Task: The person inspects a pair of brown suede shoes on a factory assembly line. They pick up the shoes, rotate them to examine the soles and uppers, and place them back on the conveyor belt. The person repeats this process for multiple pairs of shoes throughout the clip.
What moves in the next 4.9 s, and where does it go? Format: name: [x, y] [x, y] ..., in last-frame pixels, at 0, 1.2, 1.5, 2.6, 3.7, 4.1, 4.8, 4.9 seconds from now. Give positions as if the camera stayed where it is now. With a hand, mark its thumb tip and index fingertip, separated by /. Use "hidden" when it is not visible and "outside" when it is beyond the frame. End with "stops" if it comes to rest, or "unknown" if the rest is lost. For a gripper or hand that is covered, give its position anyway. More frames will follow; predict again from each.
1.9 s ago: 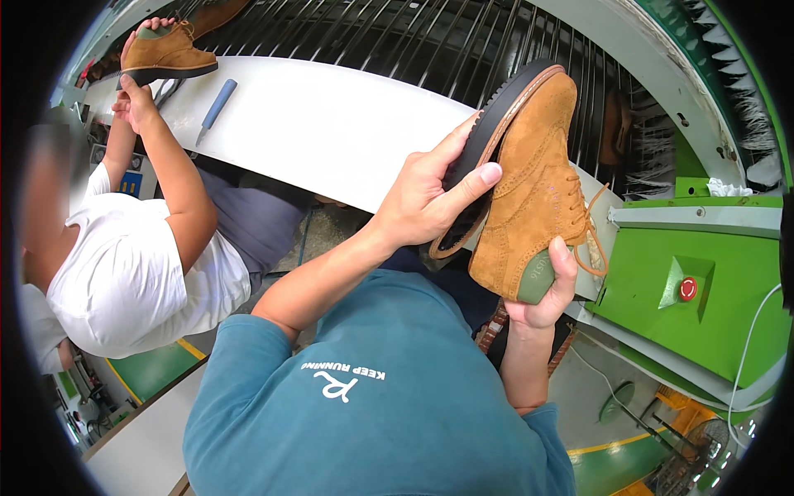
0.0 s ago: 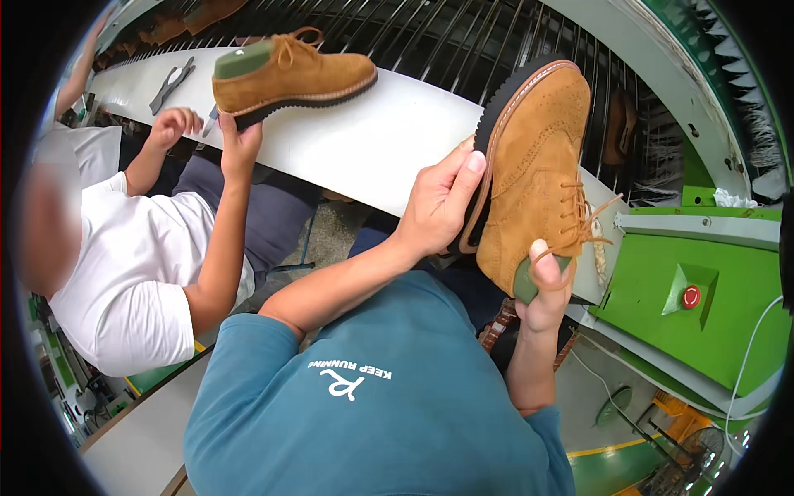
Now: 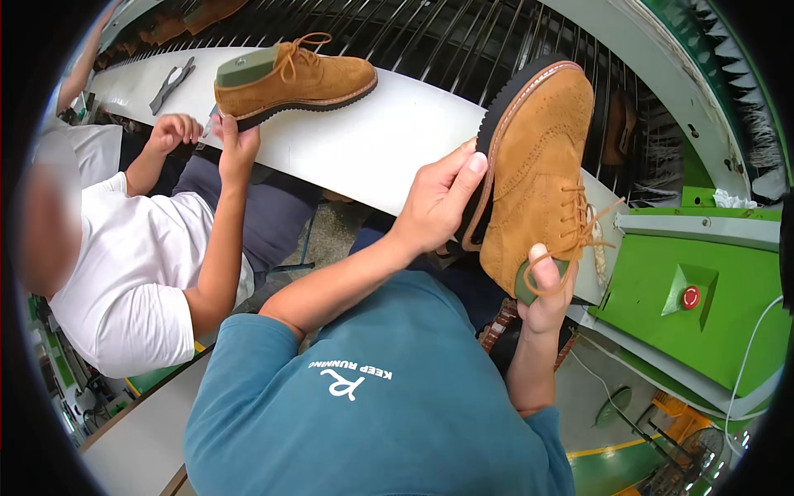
brown suede shoe upper on green last: [538, 186] [486, 213] [481, 225] [488, 234] [486, 231] [477, 227] [476, 218] [478, 213]
black rubber sole with brown welt: [488, 143] [489, 156] [480, 180] [491, 178] [489, 170] [480, 182] [480, 171] [481, 168]
left hand: [479, 157]/[498, 127] [445, 215]/[447, 168] [436, 227]/[436, 180] [457, 180]/[455, 176] [451, 167]/[456, 160] [435, 160]/[463, 170] [445, 163]/[464, 161] [454, 170]/[469, 156]
right hand: [535, 253]/[546, 210] [520, 274]/[529, 197] [516, 267]/[511, 203] [522, 270]/[502, 210] [517, 265]/[500, 211] [519, 259]/[498, 206] [520, 251]/[492, 191] [525, 250]/[499, 188]

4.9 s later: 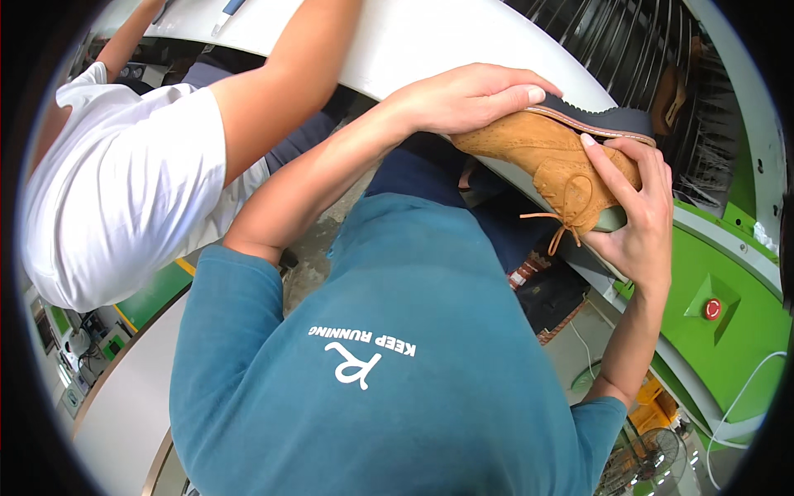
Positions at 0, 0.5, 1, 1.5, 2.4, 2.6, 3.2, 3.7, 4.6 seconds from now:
brown suede shoe upper on green last: [555, 161] [595, 221] [603, 259] [612, 277] [600, 212] [595, 205] [595, 191] [623, 97] [604, 239]
black rubber sole with brown welt: [567, 113] [611, 155] [629, 208] [636, 228] [592, 116] [587, 107] [560, 207] [670, 154] [666, 232]
left hand: [542, 106]/[551, 96] [560, 235]/[604, 127] [569, 254]/[615, 200] [568, 269]/[634, 200] [613, 199]/[629, 99] [609, 180]/[626, 101] [556, 131]/[553, 91] [619, 154]/[657, 30] [581, 291]/[658, 234]
right hand: [590, 213]/[589, 143] [596, 282]/[641, 221] [588, 316]/[638, 252] [610, 311]/[650, 275] [578, 290]/[629, 221] [571, 281]/[619, 211] [628, 284]/[671, 238] unknown

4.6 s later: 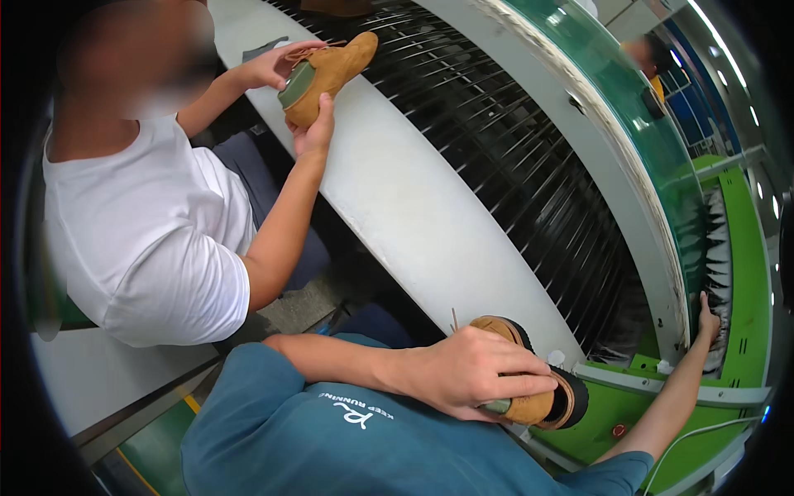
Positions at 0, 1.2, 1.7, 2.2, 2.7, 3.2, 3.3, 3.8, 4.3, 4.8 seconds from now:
brown suede shoe upper on green last: [521, 391] [526, 328] [527, 343] [538, 354] [539, 361] [543, 367] [543, 367] [547, 361] [553, 345] [556, 304]
black rubber sole with brown welt: [561, 387] [576, 336] [572, 345] [577, 349] [577, 353] [579, 358] [583, 355] [582, 354] [587, 341] [584, 313]
left hand: [503, 421]/[554, 387] [519, 362]/[553, 295] [511, 380]/[554, 316] [522, 386]/[561, 324] [522, 392]/[560, 329] [524, 399]/[557, 332] [524, 397]/[557, 331] [526, 392]/[554, 330] [533, 376]/[562, 311] [558, 326]/[560, 276]
right hand: [708, 306]/[714, 331] [621, 368]/[588, 275] [611, 354]/[579, 282] [604, 352]/[582, 294] [605, 361]/[579, 296] [613, 374]/[581, 301] [614, 372]/[582, 299] [610, 368]/[583, 298] [612, 343]/[588, 284] [615, 289]/[589, 249]

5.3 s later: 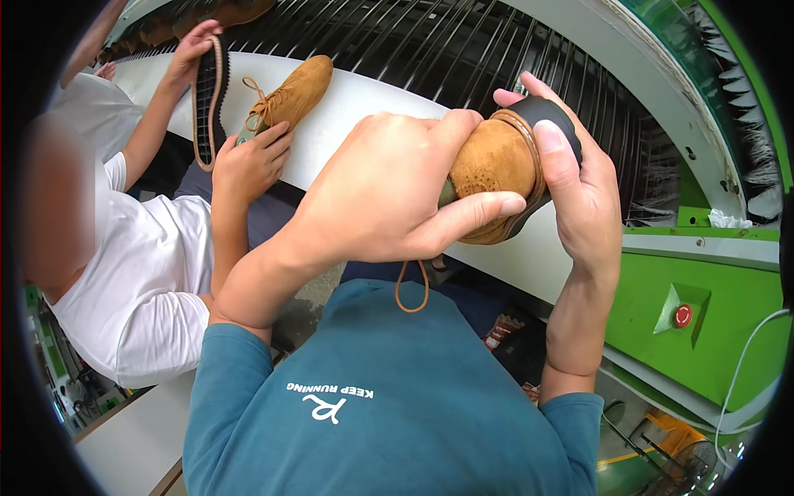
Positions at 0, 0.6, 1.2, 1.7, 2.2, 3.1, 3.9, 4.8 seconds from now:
brown suede shoe upper on green last: [493, 167] [513, 287] [506, 285] [513, 255] [494, 174] [473, 186] [425, 184] [418, 188]
black rubber sole with brown welt: [537, 149] [562, 260] [557, 247] [557, 231] [554, 159] [528, 202] [436, 226] [419, 223]
left hand: [500, 207]/[477, 134] [505, 325]/[507, 226] [506, 321]/[505, 221] [510, 295]/[507, 197] [505, 209]/[482, 133] [488, 188]/[471, 136] [398, 211]/[392, 122] [402, 234]/[395, 128]
right hand: [544, 125]/[526, 82] [572, 310]/[565, 233] [551, 288]/[545, 257] [556, 240]/[547, 218] [551, 138]/[539, 94] [530, 165]/[521, 147] [485, 222]/[492, 165] [429, 227]/[478, 176]

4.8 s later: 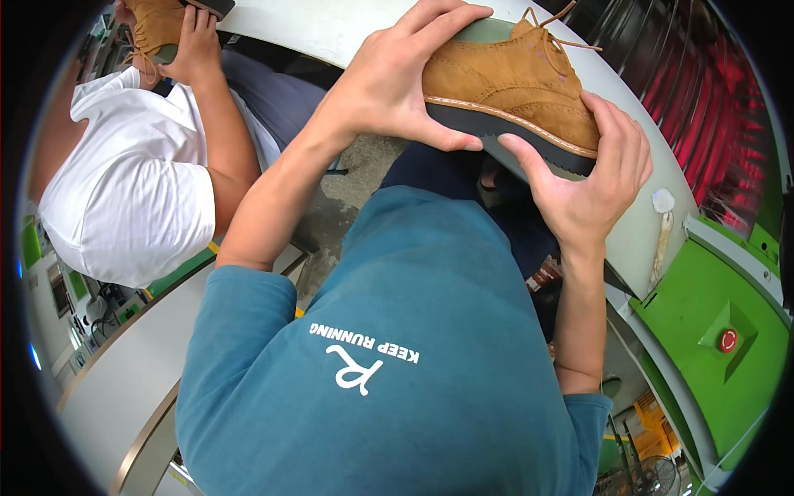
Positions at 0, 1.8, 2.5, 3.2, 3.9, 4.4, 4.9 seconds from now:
brown suede shoe upper on green last: [509, 84] [658, 13] [535, 97] [559, 121] [566, 137] [561, 122] [560, 118]
black rubber sole with brown welt: [502, 129] [614, 92] [504, 136] [526, 152] [519, 151] [521, 142] [519, 150]
left hand: [477, 138]/[489, 6] [583, 127]/[594, 24] outside/[470, 31] [542, 172]/[598, 67] [539, 195]/[633, 113] [558, 198]/[644, 135] [563, 195]/[637, 146]
right hand: [510, 138]/[587, 92] [658, 179]/[610, 113] [612, 128]/[619, 111] [600, 131]/[620, 111] [542, 183]/[627, 118] [546, 218]/[628, 115] [557, 186]/[623, 118]

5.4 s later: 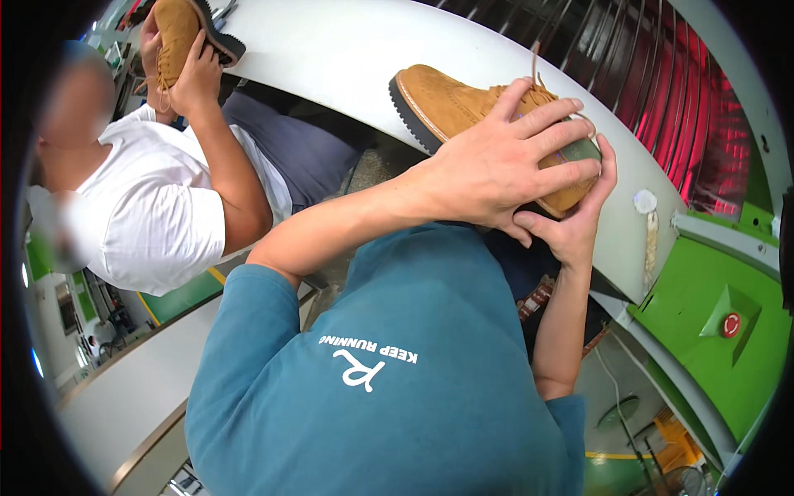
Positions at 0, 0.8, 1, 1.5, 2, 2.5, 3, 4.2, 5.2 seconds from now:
brown suede shoe upper on green last: [490, 124] [502, 148] [504, 147] [498, 130] [425, 115] [419, 131] [316, 77] [379, 86] [412, 103]
black rubber sole with brown welt: [453, 167] [463, 180] [465, 179] [464, 168] [422, 192] [410, 200] [344, 156] [383, 133] [428, 144]
left hand: [535, 232]/[594, 170] [414, 27]/[426, 87] [383, 26]/[431, 78] [471, 183]/[449, 58] [462, 202]/[454, 44] [468, 224]/[455, 72] [383, 220]/[274, 28] [368, 167]/[346, 90] [339, 161]/[331, 120]
right hand: [518, 207]/[601, 136] [518, 223]/[610, 163] [522, 221]/[612, 162] [513, 200]/[617, 122] [405, 210]/[440, 14] [402, 187]/[423, 23] [355, 205]/[353, 53] [422, 144]/[456, 67] [463, 150]/[517, 68]

